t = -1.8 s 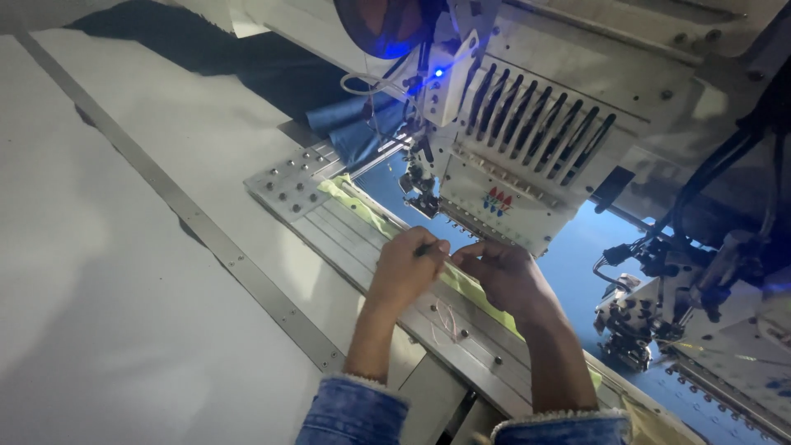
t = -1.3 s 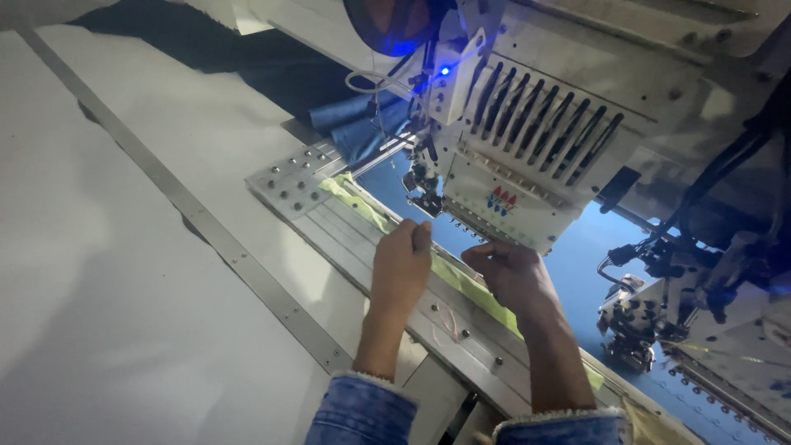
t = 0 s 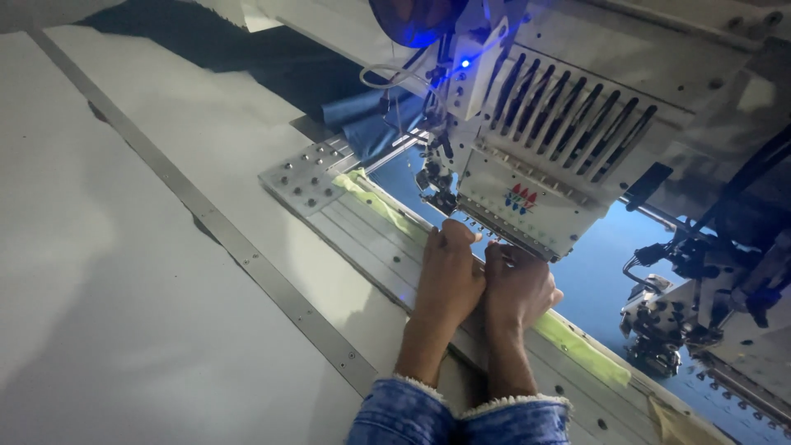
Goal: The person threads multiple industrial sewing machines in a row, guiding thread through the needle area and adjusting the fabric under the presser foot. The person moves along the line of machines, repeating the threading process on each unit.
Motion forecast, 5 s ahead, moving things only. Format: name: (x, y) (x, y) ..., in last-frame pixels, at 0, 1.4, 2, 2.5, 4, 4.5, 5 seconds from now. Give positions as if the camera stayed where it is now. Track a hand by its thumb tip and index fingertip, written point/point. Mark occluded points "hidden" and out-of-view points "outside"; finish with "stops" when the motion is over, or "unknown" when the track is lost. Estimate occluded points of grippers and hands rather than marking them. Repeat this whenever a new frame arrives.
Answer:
left hand: (472, 266)/(470, 239) (470, 266)/(468, 242) (474, 263)/(472, 238) (475, 266)/(483, 236) (472, 235)/(458, 227) (479, 230)/(460, 228) (480, 235)/(477, 239)

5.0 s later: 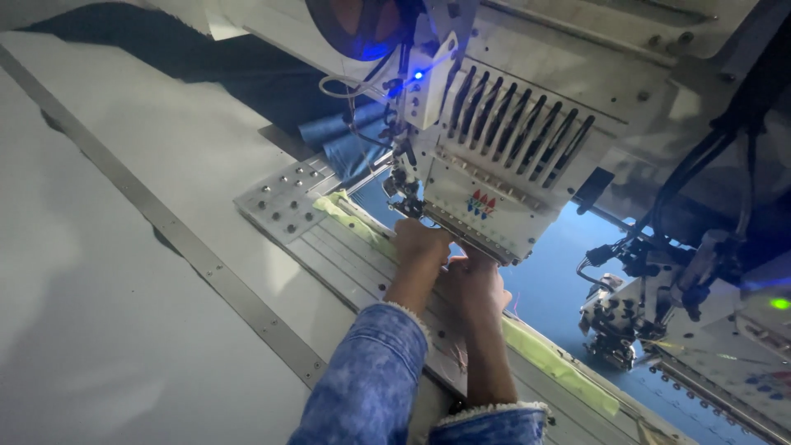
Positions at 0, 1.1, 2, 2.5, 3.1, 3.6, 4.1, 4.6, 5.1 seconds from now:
small dark thread snips: hidden hidden hidden (392, 271) (368, 244) (373, 246) (374, 271) (369, 274) (357, 258)
thin pale pink thread: (454, 251) (445, 254) (431, 257) (427, 254) (389, 231) (395, 228) (418, 229) (422, 209) (417, 213)
left hand: (441, 240)/(438, 244) (440, 245)/(430, 245) (378, 222)/(383, 227) (402, 290)/(406, 297) (379, 242)/(388, 237) (382, 251)/(385, 243) (382, 289)/(392, 292) (374, 294)/(399, 296) (367, 263)/(386, 267)
right hand: (456, 255)/(446, 261) (427, 257)/(447, 242) (443, 269)/(443, 255) (435, 242)/(427, 251) (405, 212)/(403, 202) (397, 216)/(396, 213) (438, 221)/(425, 217) (434, 208)/(422, 206) (440, 220)/(428, 217)

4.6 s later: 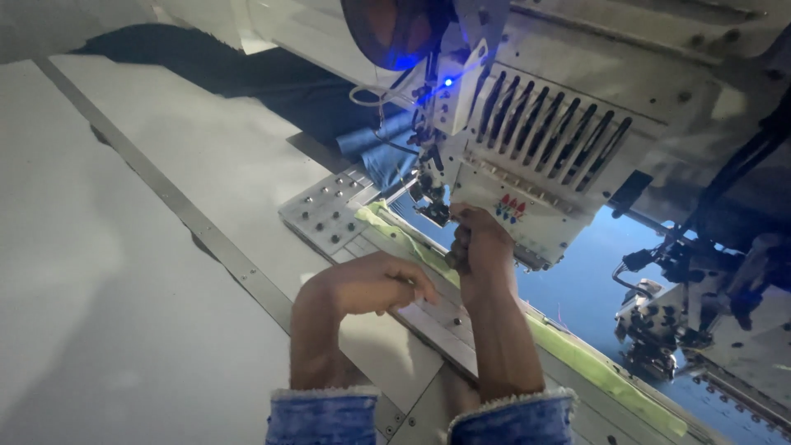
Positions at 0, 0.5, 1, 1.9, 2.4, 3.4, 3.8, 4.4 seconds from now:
small dark thread snips: (403, 281) (390, 265) (391, 242) (399, 242) (415, 241) (421, 240) (412, 235) (403, 228)
thin pale pink thread: (452, 216) (448, 220) (469, 207) (475, 196) (503, 231) (452, 232) (455, 233) (454, 220)
left hand: (408, 300)/(432, 302) (401, 270)/(417, 274) (409, 242)/(422, 243) (418, 238)/(428, 239) (432, 245)/(434, 240) (449, 245)/(449, 237) (443, 235)/(444, 227) (440, 218)/(449, 214)
right hand: (465, 216)/(453, 213) (472, 227)/(459, 224) (485, 205)/(491, 195) (483, 194)/(484, 191) (513, 238)/(509, 229) (480, 209)/(488, 189) (491, 230)/(483, 232) (479, 292)/(470, 296)

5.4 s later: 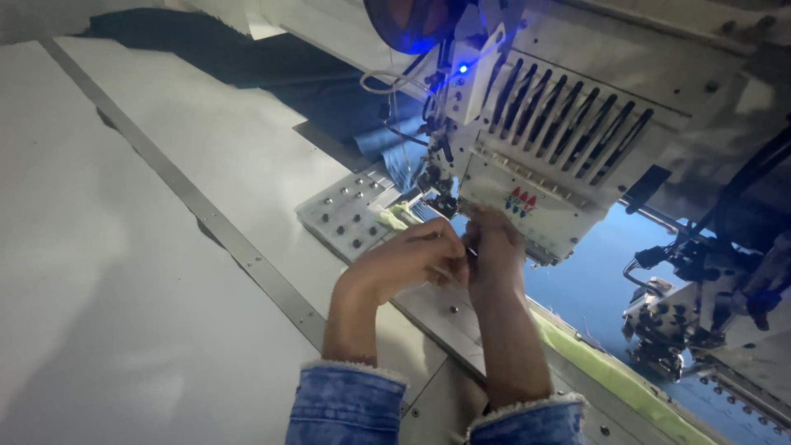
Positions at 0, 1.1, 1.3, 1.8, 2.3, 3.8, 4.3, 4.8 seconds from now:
small dark thread snips: (467, 251) (441, 221) (447, 215) (447, 212) (438, 215) (417, 215) (470, 255) (470, 251)
thin pale pink thread: (463, 222) (477, 220) (472, 213) (488, 214) (472, 213) hidden hidden hidden
left hand: (464, 250)/(466, 254) (474, 221)/(476, 221) (461, 216)/(465, 211) (475, 202)/(481, 195) (471, 205)/(456, 212) (429, 196)/(442, 215) (503, 268)/(495, 270) (497, 254)/(493, 258)
right hand: (478, 212)/(471, 212) (488, 220)/(489, 223) (482, 208)/(505, 172) (509, 219)/(499, 226) (535, 256)/(524, 243) (528, 311)/(512, 314) (551, 360)/(555, 344) (521, 363)/(515, 349)

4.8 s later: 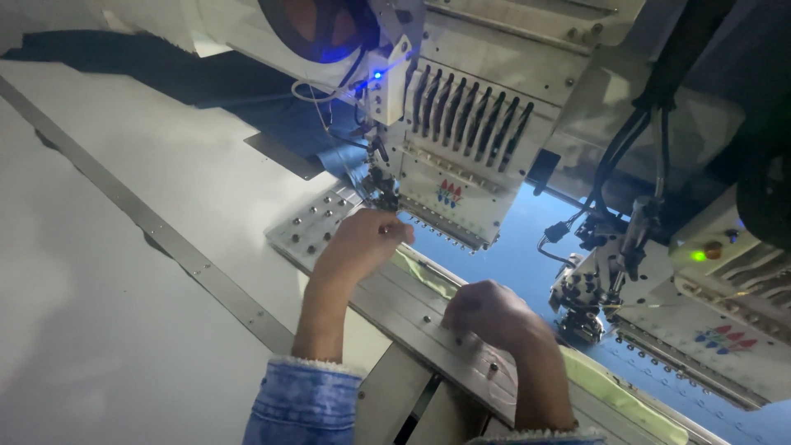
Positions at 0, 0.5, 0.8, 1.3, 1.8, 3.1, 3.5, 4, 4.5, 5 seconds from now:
small dark thread snips: (386, 229) (348, 213) (405, 243) (416, 240) hidden hidden hidden hidden hidden hidden
thin pale pink thread: hidden hidden hidden (436, 251) (435, 267) (440, 231) (433, 222) (394, 298) (399, 301) (400, 308)
left hand: (406, 228)/(408, 235) (370, 202)/(375, 221) (416, 243)/(419, 240) (435, 237)/(437, 241) (440, 240)/(442, 244) (413, 277)/(420, 278) (434, 199)/(440, 197) (429, 265)/(442, 263) (432, 237)/(423, 251) (435, 230)/(439, 244)
right hand: (443, 328)/(440, 318) (429, 316)/(424, 310) (438, 294)/(432, 286) (440, 295)/(438, 290) (439, 290)/(438, 284) (444, 232)/(449, 212) (429, 244)/(423, 245) (420, 283)/(427, 242) (470, 241)/(464, 236) (460, 231)/(456, 230)

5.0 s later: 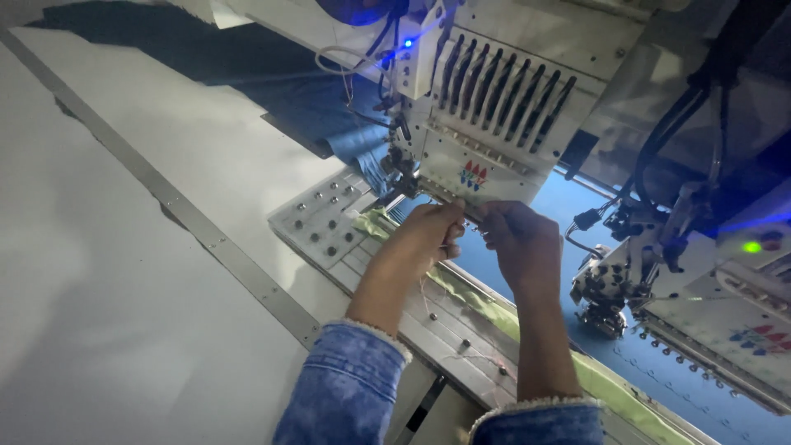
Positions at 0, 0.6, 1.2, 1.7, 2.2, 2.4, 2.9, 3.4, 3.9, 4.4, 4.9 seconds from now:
left hand: (463, 210)/(466, 224) (452, 210)/(455, 221) (455, 216)/(456, 220) (463, 217)/(460, 222) (462, 217)/(458, 222) (459, 220)/(455, 223) (459, 220)/(456, 224) (460, 219)/(450, 235) (459, 217)/(451, 229) (460, 221)/(457, 231) (458, 227)/(458, 236)
right hand: (491, 211)/(485, 210) (499, 200)/(497, 197) (480, 208)/(483, 205) (482, 211)/(485, 204) (486, 208)/(490, 201) (487, 206)/(489, 199) (487, 206)/(488, 200) (491, 210)/(493, 203) (476, 215)/(479, 210) stops

